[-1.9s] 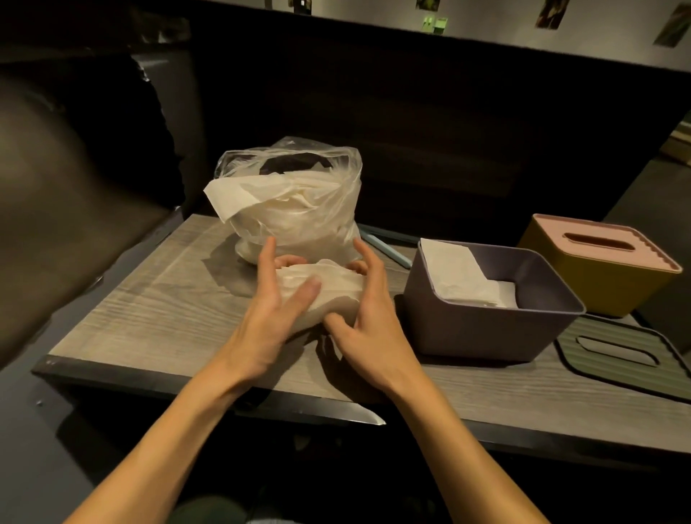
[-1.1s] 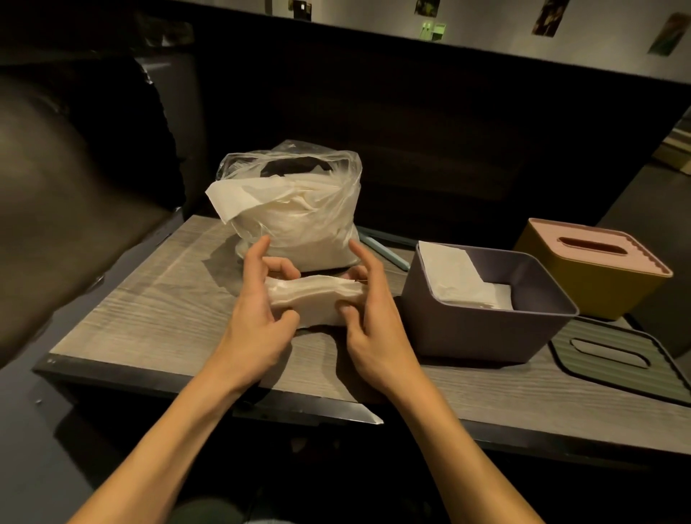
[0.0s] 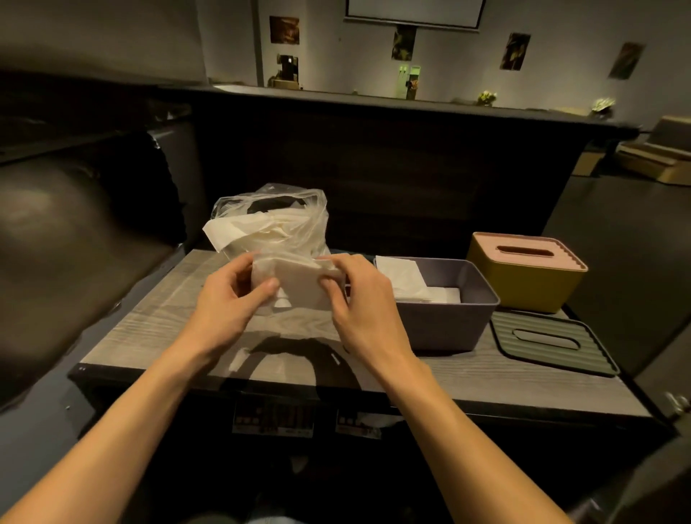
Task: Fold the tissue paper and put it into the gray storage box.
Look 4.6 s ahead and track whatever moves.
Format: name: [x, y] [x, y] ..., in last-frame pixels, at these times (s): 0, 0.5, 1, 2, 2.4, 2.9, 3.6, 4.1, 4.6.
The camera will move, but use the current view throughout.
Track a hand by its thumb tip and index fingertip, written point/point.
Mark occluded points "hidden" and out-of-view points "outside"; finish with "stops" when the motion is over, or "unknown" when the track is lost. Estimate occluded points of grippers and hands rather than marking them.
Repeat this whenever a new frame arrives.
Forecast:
folded white tissue stack: [297, 281] [415, 247] [462, 261] [440, 292] [442, 301] [446, 295] stops
bunch of white tissues: [240, 231] [240, 231] [240, 231] [240, 231] [240, 231] [240, 231] [271, 216] [261, 231] [250, 233]
left hand: [277, 283]/[273, 254] [391, 249]/[400, 223] [460, 235]/[460, 200] [448, 270]/[448, 273] [454, 284]/[450, 287] [440, 259]/[442, 256] [275, 219]/[274, 195] [264, 252]/[255, 211] [245, 257]/[222, 216]
right hand: [324, 276]/[318, 257] [438, 246]/[436, 232] [481, 275]/[485, 237] [472, 286]/[458, 285] [477, 304]/[456, 299] [462, 255]/[440, 259] [294, 214]/[282, 198] [263, 236]/[256, 205] [269, 222]/[260, 205]

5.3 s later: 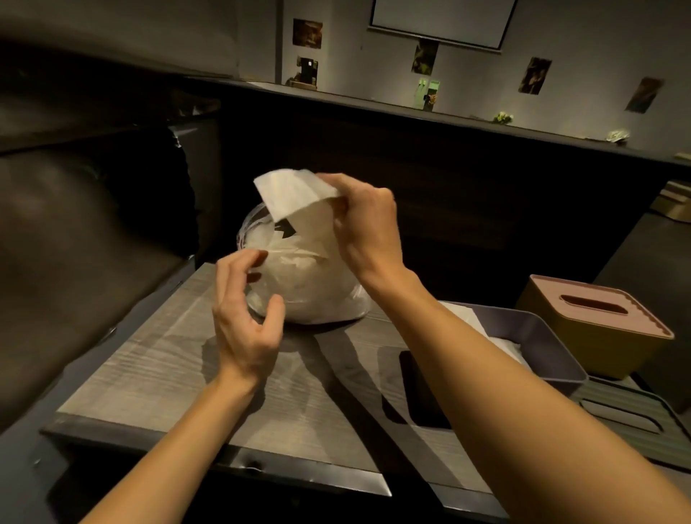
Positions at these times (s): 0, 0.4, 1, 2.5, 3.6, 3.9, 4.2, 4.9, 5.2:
bunch of white tissues: [302, 202] [322, 202] [346, 265] [297, 339] [318, 336] [307, 333] [305, 345] [319, 352] [325, 342]
left hand: [279, 293]/[266, 255] [305, 313]/[323, 307] [304, 304]/[334, 323] [266, 282]/[299, 274] [320, 330]/[349, 333] [299, 310]/[331, 313] [309, 314]/[332, 313] [332, 354]/[346, 355] [326, 339]/[341, 338]
right hand: [329, 197]/[322, 167] [342, 207]/[334, 213] [378, 260]/[365, 245] [333, 353]/[326, 342] [344, 273]/[335, 259] [344, 293]/[331, 280] [353, 309]/[335, 293] [328, 287]/[337, 276] [354, 261]/[360, 234]

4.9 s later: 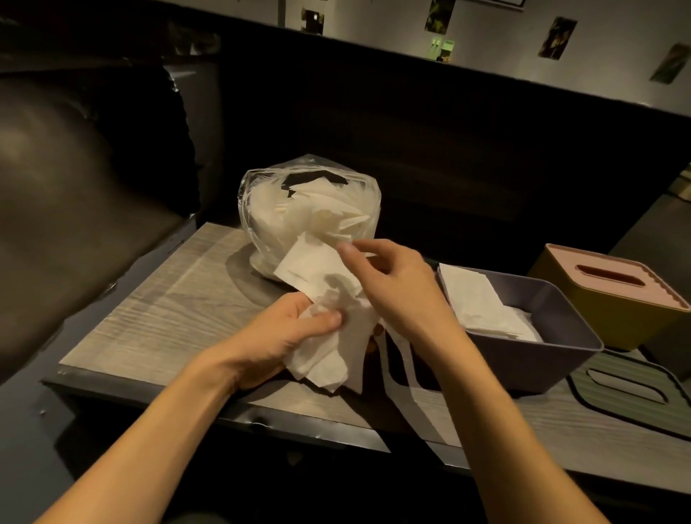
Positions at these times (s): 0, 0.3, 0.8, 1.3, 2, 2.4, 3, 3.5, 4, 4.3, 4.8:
bunch of white tissues: [329, 313] [337, 302] [312, 292] [307, 288] [301, 279] [309, 287] [310, 289] [296, 315] [279, 315] [280, 322] [262, 316]
loose white tissues: hidden hidden [322, 206] [322, 206] [322, 206] [318, 204] [330, 153] [336, 267] [316, 277] [316, 289] [307, 285]
left hand: [342, 316]/[355, 318] [336, 301]/[350, 301] [306, 262]/[335, 260] [302, 261]/[322, 253] [301, 265]/[334, 258] [307, 271]/[324, 259] [305, 273]/[325, 265] [299, 274]/[325, 261] [294, 263]/[308, 254] [279, 255]/[308, 256] [271, 259]/[289, 251]
right hand: [339, 246]/[348, 236] [369, 218]/[377, 188] [346, 274]/[352, 248] [346, 285]/[341, 290] [333, 277]/[329, 270] [324, 203]/[330, 180] [364, 148]/[357, 136] [365, 267]/[367, 258] [365, 275]/[340, 288] [367, 285]/[353, 292] [373, 279]/[352, 277]

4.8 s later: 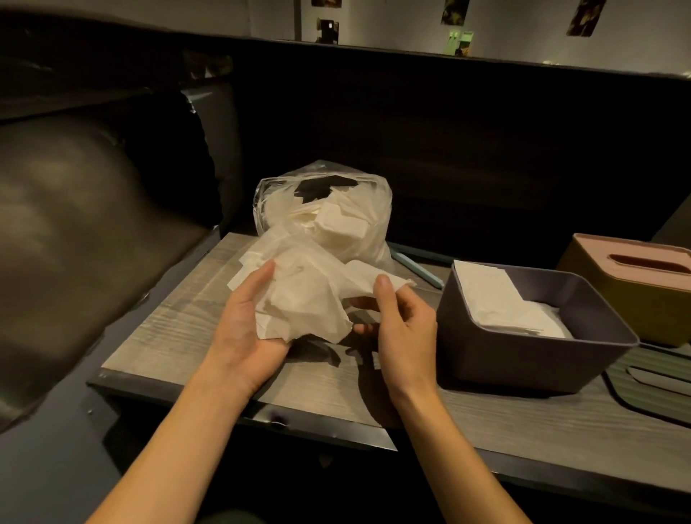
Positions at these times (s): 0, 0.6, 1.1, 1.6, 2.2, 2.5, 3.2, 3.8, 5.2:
bunch of white tissues: [276, 319] [260, 305] [284, 309] [295, 295] [288, 281] [295, 303] [295, 299] [296, 296] [310, 300]
loose white tissues: [318, 287] [316, 287] [323, 275] [327, 279] [370, 266] [336, 289] [337, 299] [346, 289] hidden
left hand: [283, 263]/[300, 256] [277, 265]/[294, 260] [296, 274]/[313, 268] [290, 263]/[316, 260] [295, 271]/[300, 256] [311, 277]/[331, 264] [306, 270]/[330, 264] [324, 291]/[329, 268] [293, 256]/[329, 260]
right hand: [382, 278]/[361, 277] [307, 332]/[332, 292] [345, 270]/[339, 274] [334, 259]/[326, 267] [388, 246]/[395, 220] [335, 256]/[336, 229] [355, 295]/[344, 272] [367, 283]/[362, 250] [344, 281]/[334, 258]

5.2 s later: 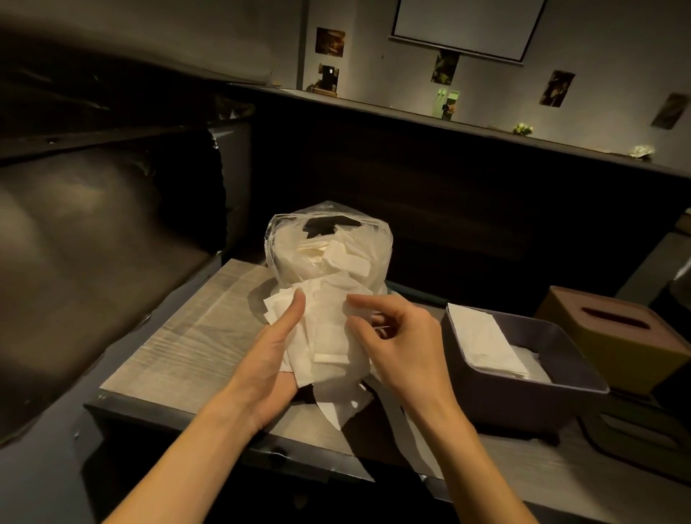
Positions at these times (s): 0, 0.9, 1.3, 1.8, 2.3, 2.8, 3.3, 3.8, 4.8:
bunch of white tissues: [318, 333] [318, 341] [322, 343] [346, 319] [356, 348] [356, 349] [346, 351] [345, 346] [348, 357]
left hand: [306, 291]/[337, 296] [319, 316]/[329, 305] [299, 302]/[335, 303] [334, 326]/[336, 305] [362, 372]/[322, 287] [343, 317]/[319, 287] [332, 318]/[322, 290] [327, 352]/[314, 289] [320, 357]/[325, 319]
right hand: [351, 317]/[345, 296] [350, 313]/[356, 251] [352, 319]/[356, 308] [364, 337]/[370, 321] [366, 375]/[396, 298] [371, 348]/[392, 303] [372, 354]/[370, 332] [364, 362]/[388, 306] [378, 358]/[374, 320]

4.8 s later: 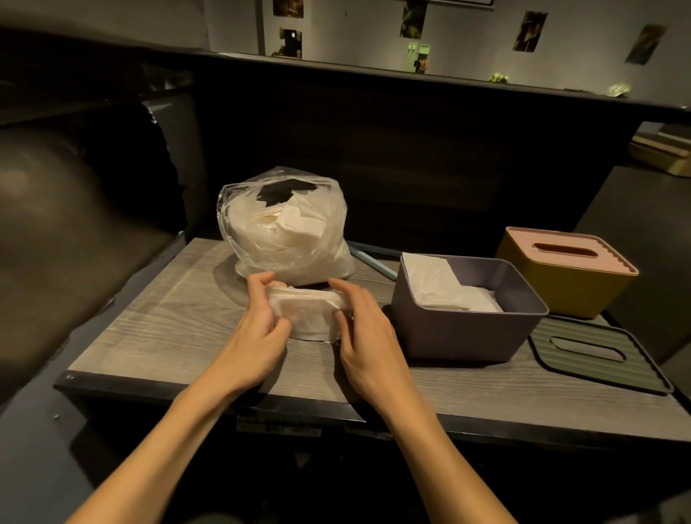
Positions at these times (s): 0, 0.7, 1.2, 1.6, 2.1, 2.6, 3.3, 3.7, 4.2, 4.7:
bunch of white tissues: [309, 312] [305, 308] [425, 257] [478, 273] [470, 294] [466, 303] hidden hidden [479, 294] [479, 294]
small bunch of white tissues: [301, 220] [301, 220] [301, 220] [301, 220] [301, 220] [301, 220] [298, 212] [296, 207] [302, 195] [311, 172]
left hand: [284, 316]/[283, 279] [288, 295]/[267, 253] [427, 217]/[427, 204] [492, 240]/[494, 225] [494, 288]/[510, 268] [489, 286]/[487, 284] [334, 200]/[349, 196] [259, 234]/[291, 190] [265, 221]/[280, 176] [288, 183]/[228, 164]
right hand: [338, 310]/[331, 275] [339, 303]/[326, 285] [471, 263]/[458, 257] [520, 285]/[509, 275] [517, 304]/[509, 300] [526, 320]/[509, 317] [365, 221]/[342, 206] [300, 217]/[302, 197] [315, 196]/[316, 206] [322, 188]/[317, 183]

